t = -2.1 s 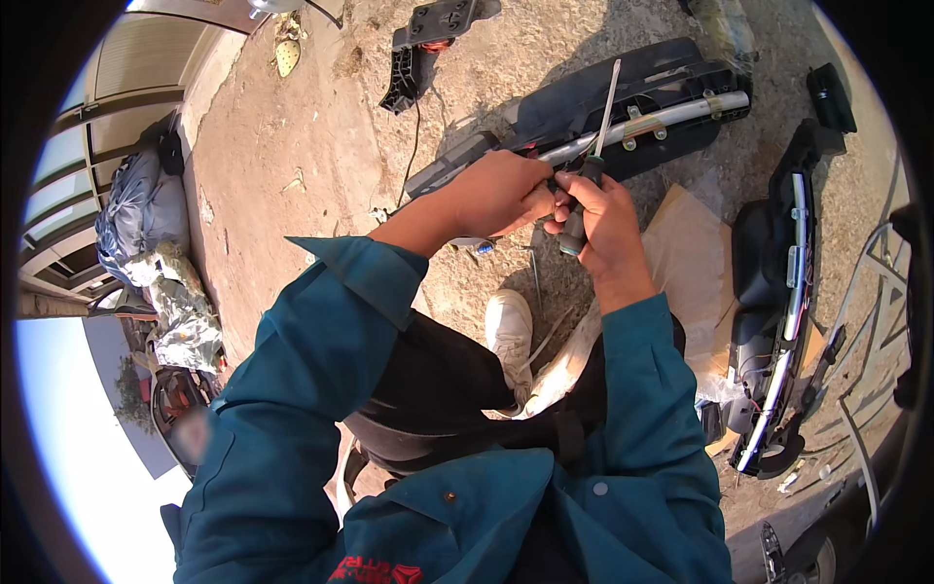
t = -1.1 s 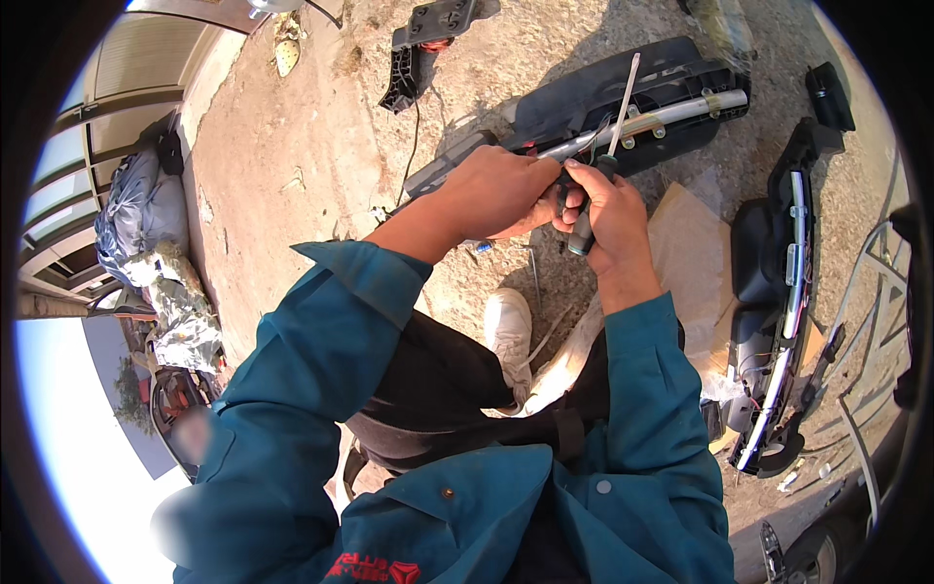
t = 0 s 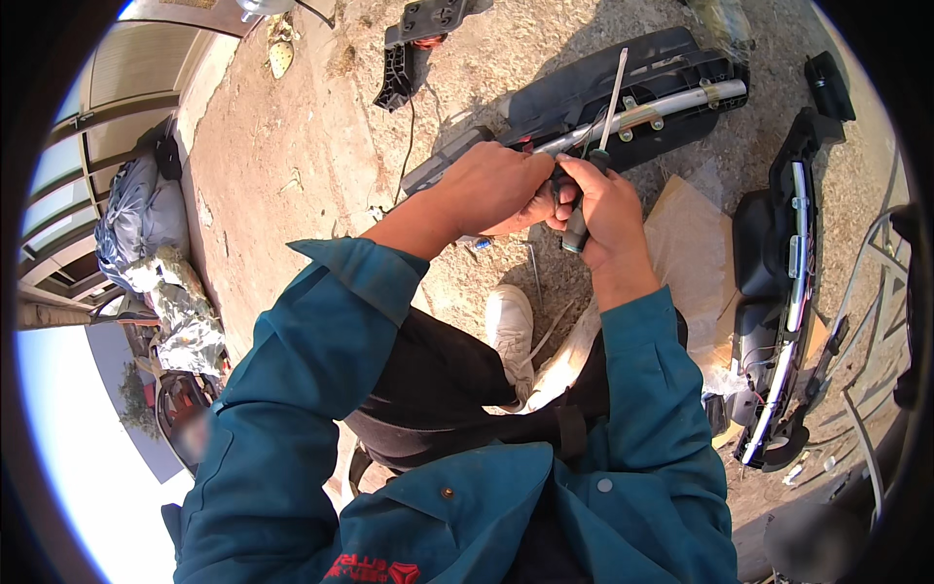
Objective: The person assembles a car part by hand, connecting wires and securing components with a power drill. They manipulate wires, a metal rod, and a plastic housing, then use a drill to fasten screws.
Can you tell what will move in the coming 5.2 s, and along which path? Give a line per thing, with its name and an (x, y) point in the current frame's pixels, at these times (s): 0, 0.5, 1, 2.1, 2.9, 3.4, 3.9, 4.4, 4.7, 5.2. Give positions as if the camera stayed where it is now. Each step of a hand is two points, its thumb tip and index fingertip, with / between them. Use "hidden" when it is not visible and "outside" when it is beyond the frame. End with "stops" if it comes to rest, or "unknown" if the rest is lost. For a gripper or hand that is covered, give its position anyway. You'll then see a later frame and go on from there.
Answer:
screwdriver with dark green handle: (601, 153) (600, 150) (599, 154) (587, 153) (575, 334) (563, 341) (568, 329) (632, 287) (607, 179) (606, 177)
thin wires with connector: (559, 174) (551, 160) (551, 162) (553, 173) (559, 187) (559, 178) (561, 179) (565, 193) stops
left hand: (544, 192)/(532, 180) (536, 173)/(548, 179) (544, 173)/(545, 187) (548, 189)/(535, 188) (551, 192)/(560, 217) (553, 183)/(563, 200) (558, 194)/(562, 204) (558, 205)/(563, 215) (560, 205)/(572, 219) (553, 200)/(564, 221)
right hand: (565, 157)/(566, 173) (562, 151)/(562, 158) (560, 150)/(561, 163) (561, 148)/(555, 164) (570, 357)/(588, 312) (559, 344)/(581, 302) (560, 336)/(572, 317) (608, 291)/(608, 290) (578, 190)/(581, 185) (572, 193)/(578, 189)

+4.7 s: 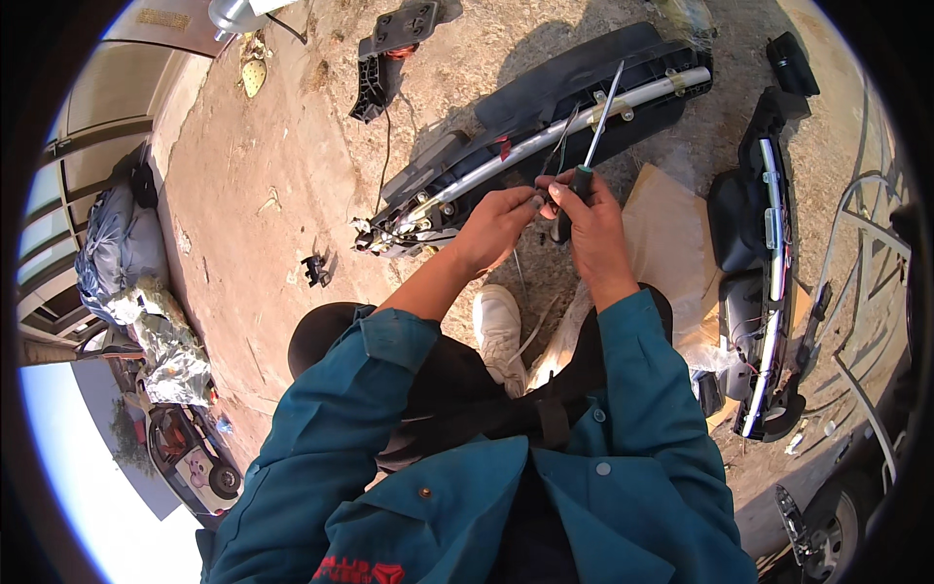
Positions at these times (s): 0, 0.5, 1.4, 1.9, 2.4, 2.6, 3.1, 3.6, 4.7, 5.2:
screwdriver with dark green handle: (585, 168) (585, 168) (596, 173) (636, 167) (628, 183) (628, 186) (654, 198) (699, 231) stops
thin wires with connector: (546, 187) (543, 183) (549, 188) (584, 162) (588, 151) (588, 151) (557, 158) (556, 153) (554, 148) (572, 145)
left hand: (540, 200)/(552, 212) (533, 196)/(545, 214) (534, 216)/(521, 216) (530, 220)/(514, 221) (527, 164)/(514, 155) (540, 169)/(531, 154) (546, 164)/(556, 164) (557, 174)/(545, 167) (555, 168)/(533, 176) (550, 203)/(532, 199)
right hand: (557, 183)/(558, 179) (551, 187)/(556, 183) (552, 187)/(569, 183) (589, 163)/(605, 163) (604, 196)/(606, 191) (604, 197)/(604, 192) (641, 209)/(650, 210) (560, 146)/(549, 151) (551, 142)/(546, 147) (579, 134)/(569, 140)

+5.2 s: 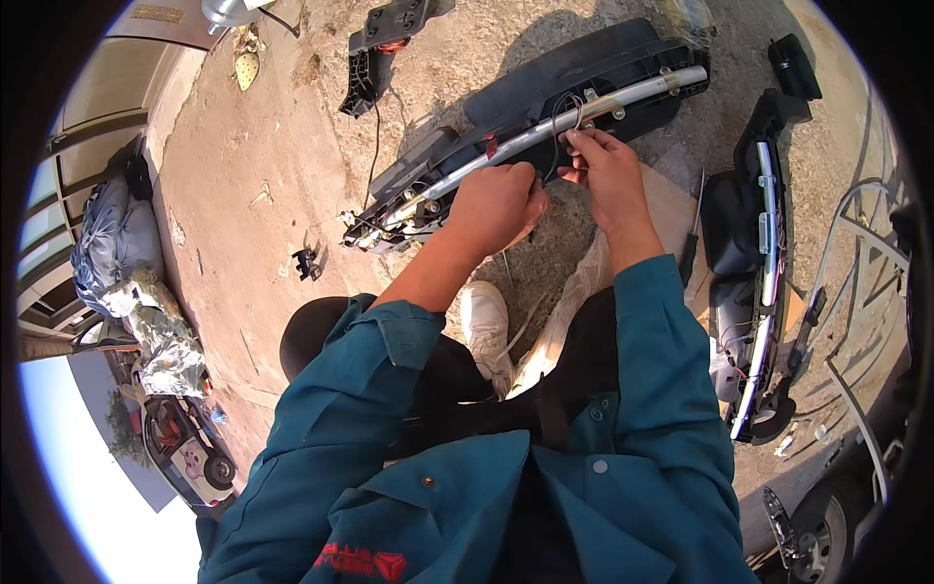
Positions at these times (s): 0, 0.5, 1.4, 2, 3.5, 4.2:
teal cordless drill: hidden hidden hidden (634, 422) (626, 229) (623, 224)
long black plastic frame with metal rod: (525, 139) (525, 139) (574, 118) (553, 104) (551, 131) (556, 129)
thin wires with connector: (563, 143) (592, 145) hidden hidden hidden hidden
left hand: (540, 201)/(521, 197) (511, 312)/(505, 299) (556, 132)/(536, 105) (517, 98)/(507, 93) (554, 142)/(530, 84) (549, 137)/(533, 89)
right hand: (572, 132)/(561, 138) (615, 140)/(596, 145) (656, 410)/(653, 411) (614, 440)/(626, 444) (600, 218)/(602, 222) (596, 197)/(597, 206)

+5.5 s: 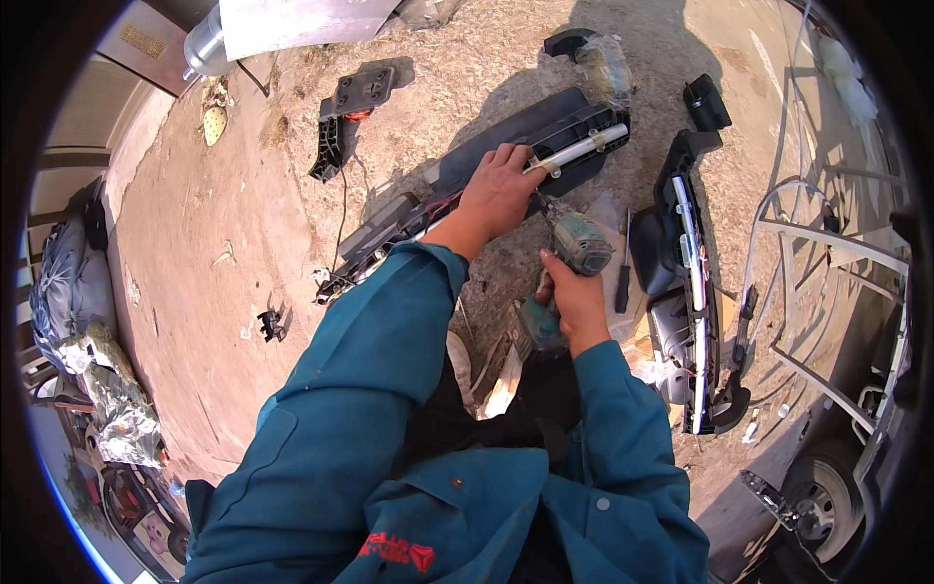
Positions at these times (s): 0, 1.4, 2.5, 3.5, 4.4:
teal cordless drill: (571, 266) (593, 248) (593, 252) (607, 278) (605, 247)
left hand: (527, 194)/(541, 170) (513, 154)/(510, 149) (550, 182)/(552, 177) (558, 184)/(556, 179) (551, 263)/(550, 255)
right hand: (543, 251)/(548, 262) (571, 230)/(573, 241) (566, 240)/(573, 253) (585, 262)/(589, 267) (580, 237)/(585, 244)

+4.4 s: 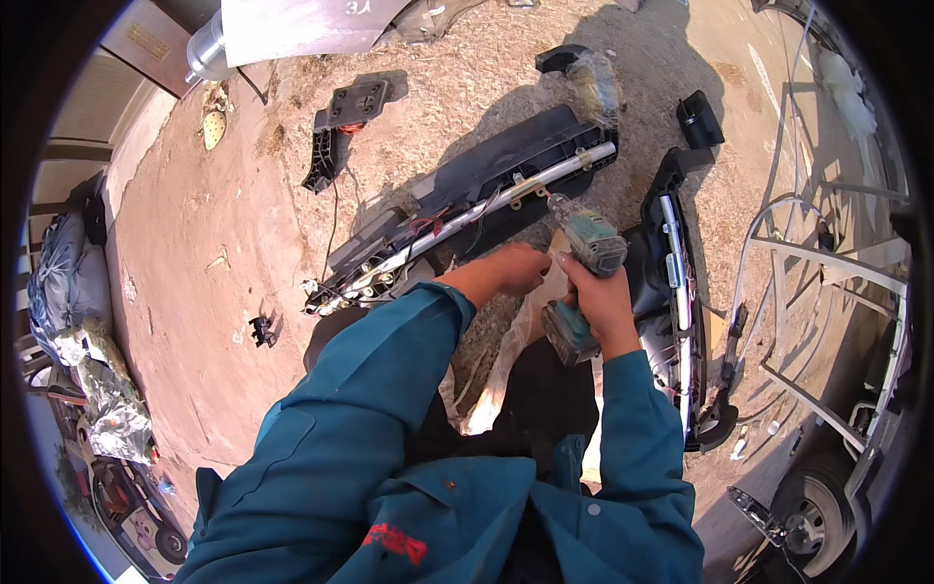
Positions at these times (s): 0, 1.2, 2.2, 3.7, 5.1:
teal cordless drill: (587, 267) (548, 249) (550, 245) (569, 254) (538, 268)
long black plastic frame with metal rod: (476, 212) (462, 213) (463, 214) (524, 195) (434, 163)
left hand: (536, 280)/(535, 272) (503, 214)/(492, 180) (504, 211)/(493, 177) (507, 190)/(518, 160) (409, 151)/(415, 143)
right hand: (562, 257)/(567, 263) (540, 245)/(546, 250) (544, 239)/(550, 246) (528, 245)/(536, 246) (519, 274)/(539, 273)

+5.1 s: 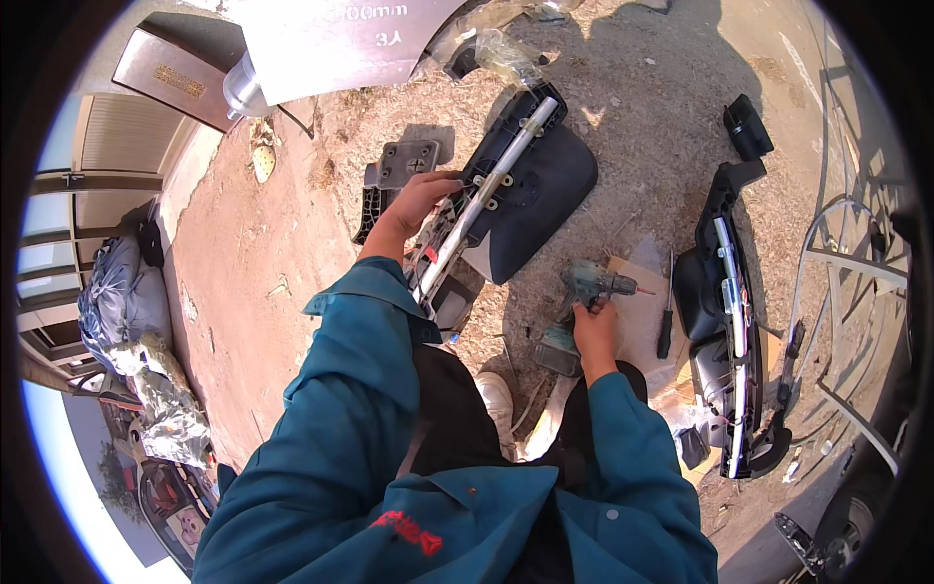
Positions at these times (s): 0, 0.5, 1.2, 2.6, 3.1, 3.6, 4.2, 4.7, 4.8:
teal cordless drill: (587, 299) (568, 314) stops
long black plastic frame with metal rod: (476, 201) (474, 228) (482, 264) (488, 275) (447, 249) (406, 221) (444, 280) stops
thin wires with connector: hidden (520, 225) hidden hidden (533, 258) (530, 260) hidden hidden hidden
left hand: (450, 189)/(456, 179) (457, 196)/(463, 203) (476, 239)/(480, 223) (487, 260)/(493, 239) (431, 240)/(443, 220) (398, 213)/(404, 199) (424, 266)/(443, 248) (439, 262)/(448, 247) (435, 268)/(445, 253)
right hand: (570, 303)/(590, 299) (519, 238)/(523, 226) (516, 236)/(513, 231) (524, 258)/(520, 246) (561, 249)/(551, 249) (552, 272)/(560, 259) (467, 267)/(459, 252) (483, 255)/(474, 235) (475, 267)/(467, 244)

